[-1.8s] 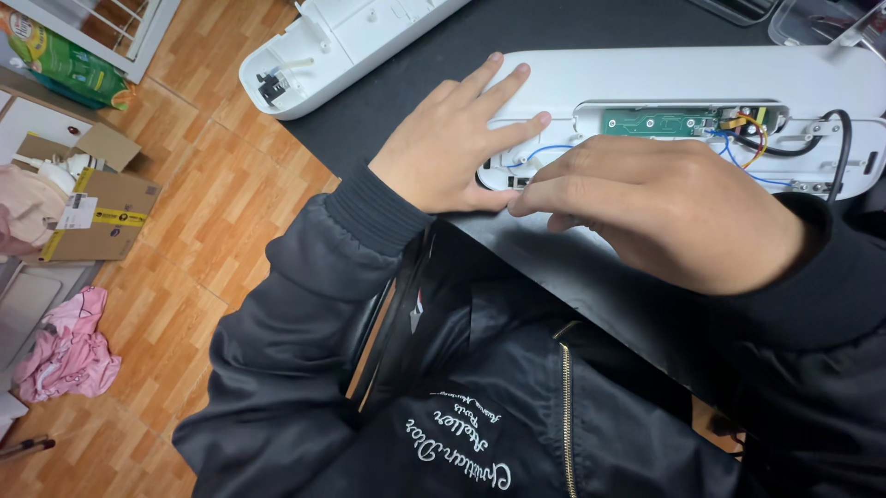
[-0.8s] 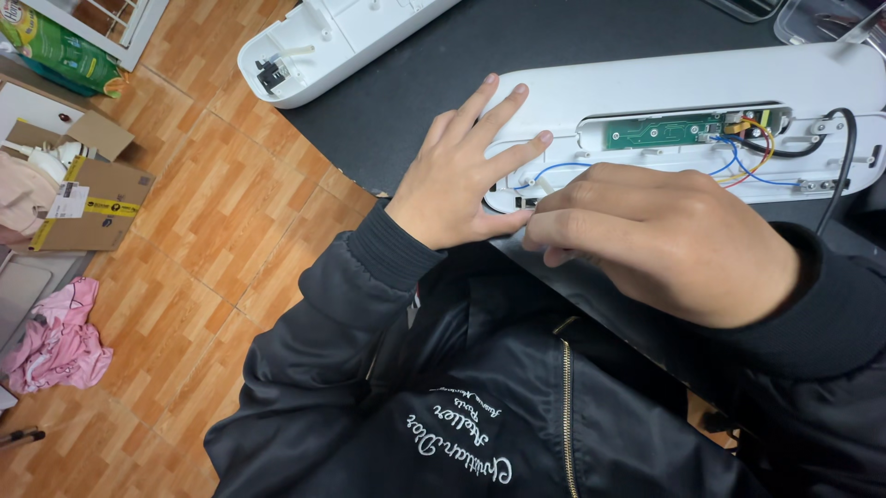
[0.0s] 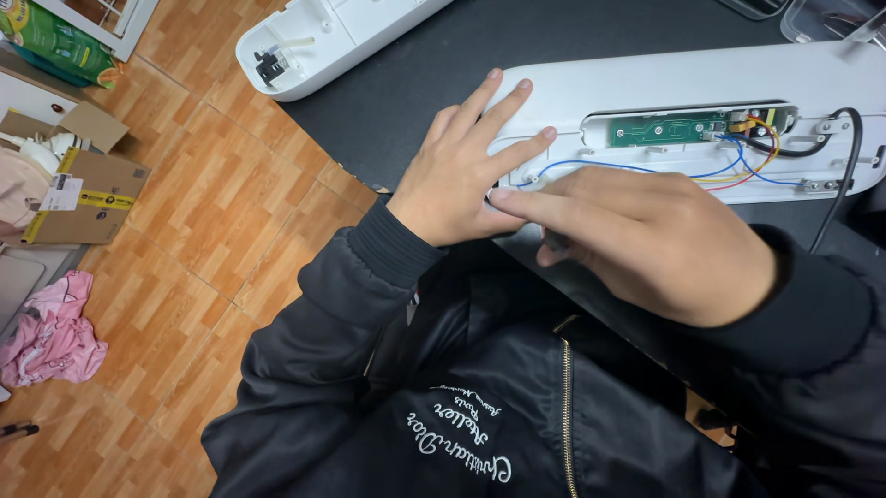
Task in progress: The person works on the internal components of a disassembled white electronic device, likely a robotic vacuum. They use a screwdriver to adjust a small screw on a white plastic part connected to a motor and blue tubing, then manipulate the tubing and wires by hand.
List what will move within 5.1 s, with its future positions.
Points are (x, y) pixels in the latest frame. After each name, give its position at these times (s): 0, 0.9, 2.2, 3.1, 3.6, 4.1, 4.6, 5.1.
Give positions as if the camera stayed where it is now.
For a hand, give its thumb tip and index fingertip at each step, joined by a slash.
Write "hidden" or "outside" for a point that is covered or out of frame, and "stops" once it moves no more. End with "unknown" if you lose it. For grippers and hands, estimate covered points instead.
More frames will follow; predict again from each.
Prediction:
red and black handled screwdriver: (556, 241) (552, 228) (564, 277) (575, 215) (559, 227) (620, 254) (666, 273) (653, 262)
left hand: (529, 207)/(552, 138) (539, 209)/(552, 137) (538, 212)/(552, 138) (544, 212)/(552, 136) (543, 209)/(552, 137) (536, 210)/(523, 164) (530, 199)/(508, 177) (532, 192)/(514, 185)
right hand: (557, 224)/(500, 205) (518, 246)/(537, 239) (533, 280)/(514, 225) (593, 199)/(570, 232) (561, 237)/(547, 245) (628, 286)/(592, 286) (581, 233)/(584, 195) (572, 234)/(568, 194)

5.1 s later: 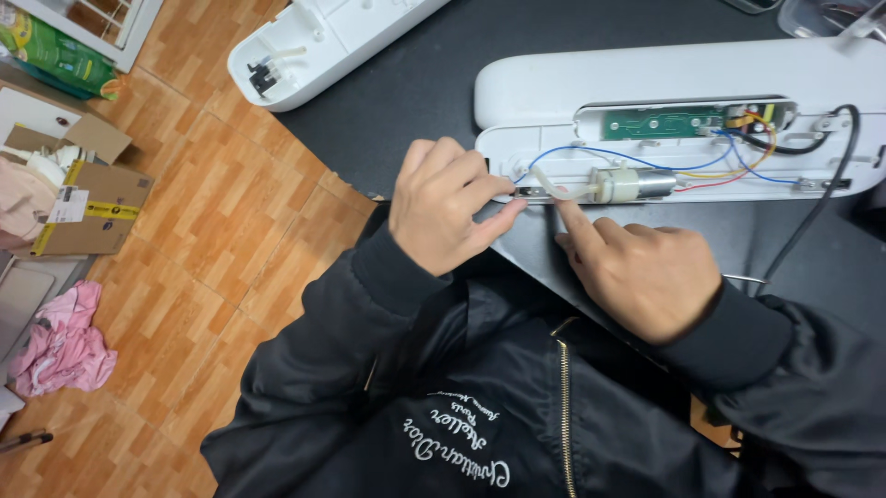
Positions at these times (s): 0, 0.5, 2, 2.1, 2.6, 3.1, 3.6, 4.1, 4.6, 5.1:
opened white appliance with circuit board and pump: (681, 123) (687, 120) (682, 120) (681, 119) (680, 120) (678, 119) (685, 117) (692, 133) (700, 149) (700, 143)
red and black handled screwdriver: (651, 263) (642, 259) (617, 258) (615, 258) (615, 258) (627, 261) (718, 215) (740, 215) (752, 212) (751, 206)
left hand: (526, 196)/(507, 190) (521, 189)/(504, 190) (514, 191)/(508, 184) (514, 189)/(507, 183) (521, 192)/(525, 189) (523, 193)/(518, 171) (523, 180)/(514, 163) (534, 212)/(520, 185) (533, 213)/(513, 182) (517, 205)/(466, 119)
right hand: (568, 236)/(563, 196) (558, 239)/(557, 187) (568, 244)/(562, 191) (569, 244)/(563, 193) (567, 241)/(558, 197) (568, 253)/(555, 203) (607, 210)/(624, 149) (629, 186)/(620, 172) (634, 199)/(622, 142) (645, 184)/(623, 137)

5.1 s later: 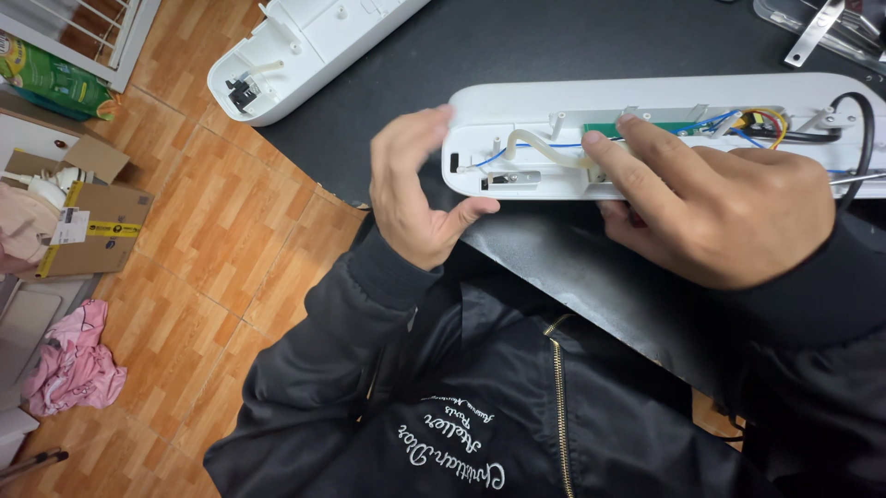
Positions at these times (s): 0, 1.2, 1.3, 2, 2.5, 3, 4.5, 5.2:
opened white appliance with circuit board and pump: (671, 138) (661, 147) (663, 150) (651, 144) (645, 144) (647, 141) (644, 149) (651, 151)
red and black handled screwdriver: (727, 198) hidden hidden (557, 188) (556, 194) (507, 227) (514, 215) (540, 193)
left hand: (496, 207)/(441, 125) (489, 197)/(493, 133) (490, 202)/(492, 135) (507, 211)/(495, 143) stops

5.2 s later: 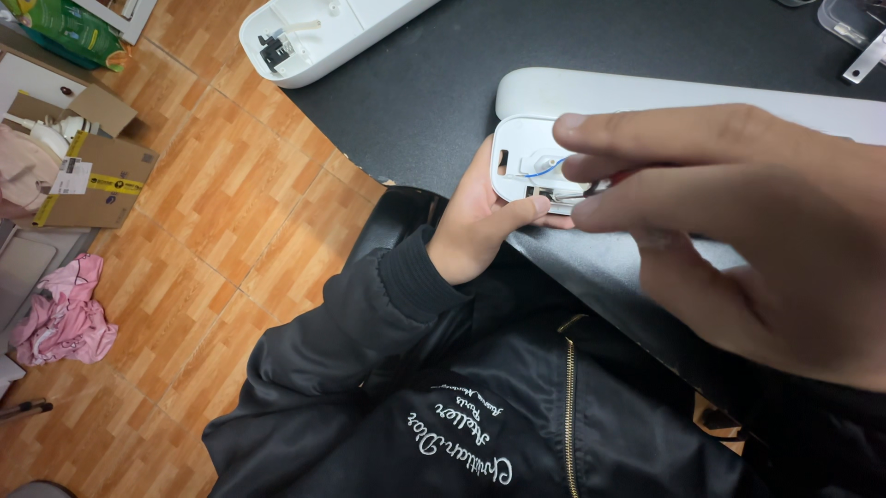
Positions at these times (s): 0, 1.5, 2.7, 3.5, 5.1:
opened white appliance with circuit board and pump: (713, 155) (715, 154) (718, 182) (721, 173) (705, 160)
red and black handled screwdriver: (609, 185) (585, 203) hidden (550, 212) hidden
left hand: (549, 201)/(541, 136) (544, 213)/(585, 142) (512, 234)/(474, 172) (543, 231)/(563, 152) (527, 201)/(518, 211)
right hand: (650, 216)/(546, 209) (634, 167)/(505, 210) (569, 239)/(500, 233) (569, 223)/(521, 205) unknown

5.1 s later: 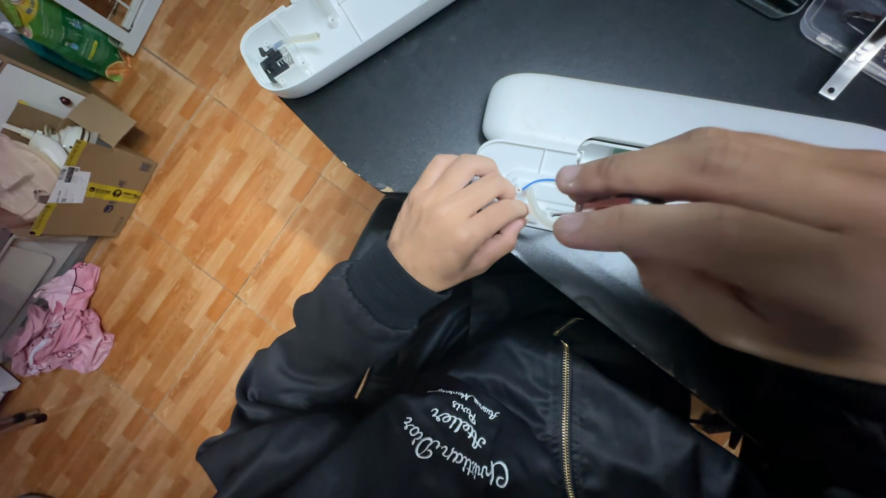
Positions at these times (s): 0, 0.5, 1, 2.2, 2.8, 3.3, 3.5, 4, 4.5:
opened white appliance with circuit board and pump: (692, 166) (687, 173) (661, 178) (665, 176) (664, 173) (660, 173) (659, 172) (649, 174) (650, 172)
left hand: (521, 206)/(512, 217) (522, 212)/(520, 210) (516, 209)/(513, 213) (515, 205)/(516, 211) (518, 203)/(514, 209) (520, 202)/(517, 209) (517, 207)/(515, 209) (506, 207)/(515, 206) (500, 206)/(515, 205)

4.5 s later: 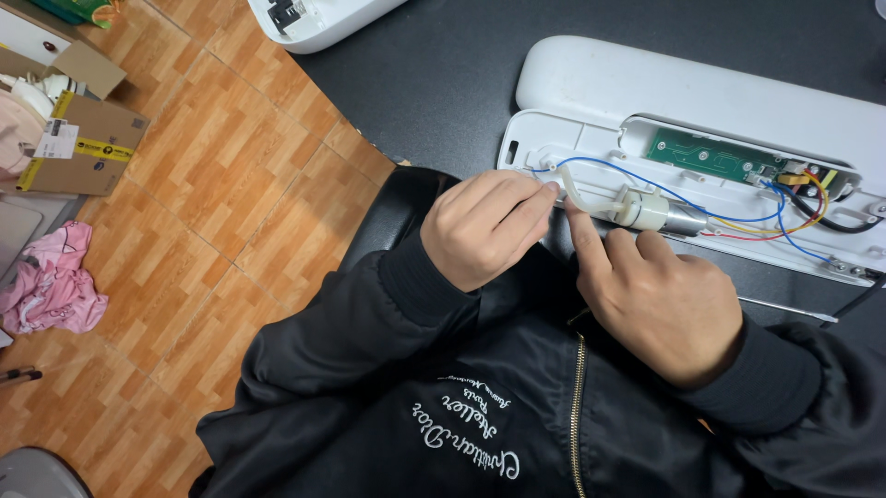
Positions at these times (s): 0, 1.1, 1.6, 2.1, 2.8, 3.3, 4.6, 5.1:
left hand: (535, 190)/(550, 189) (540, 190)/(549, 200) (561, 186)/(564, 196) (549, 175)/(558, 199) (543, 185)/(547, 185) (536, 181)/(543, 194) (543, 177)/(546, 193) (545, 180)/(551, 193)

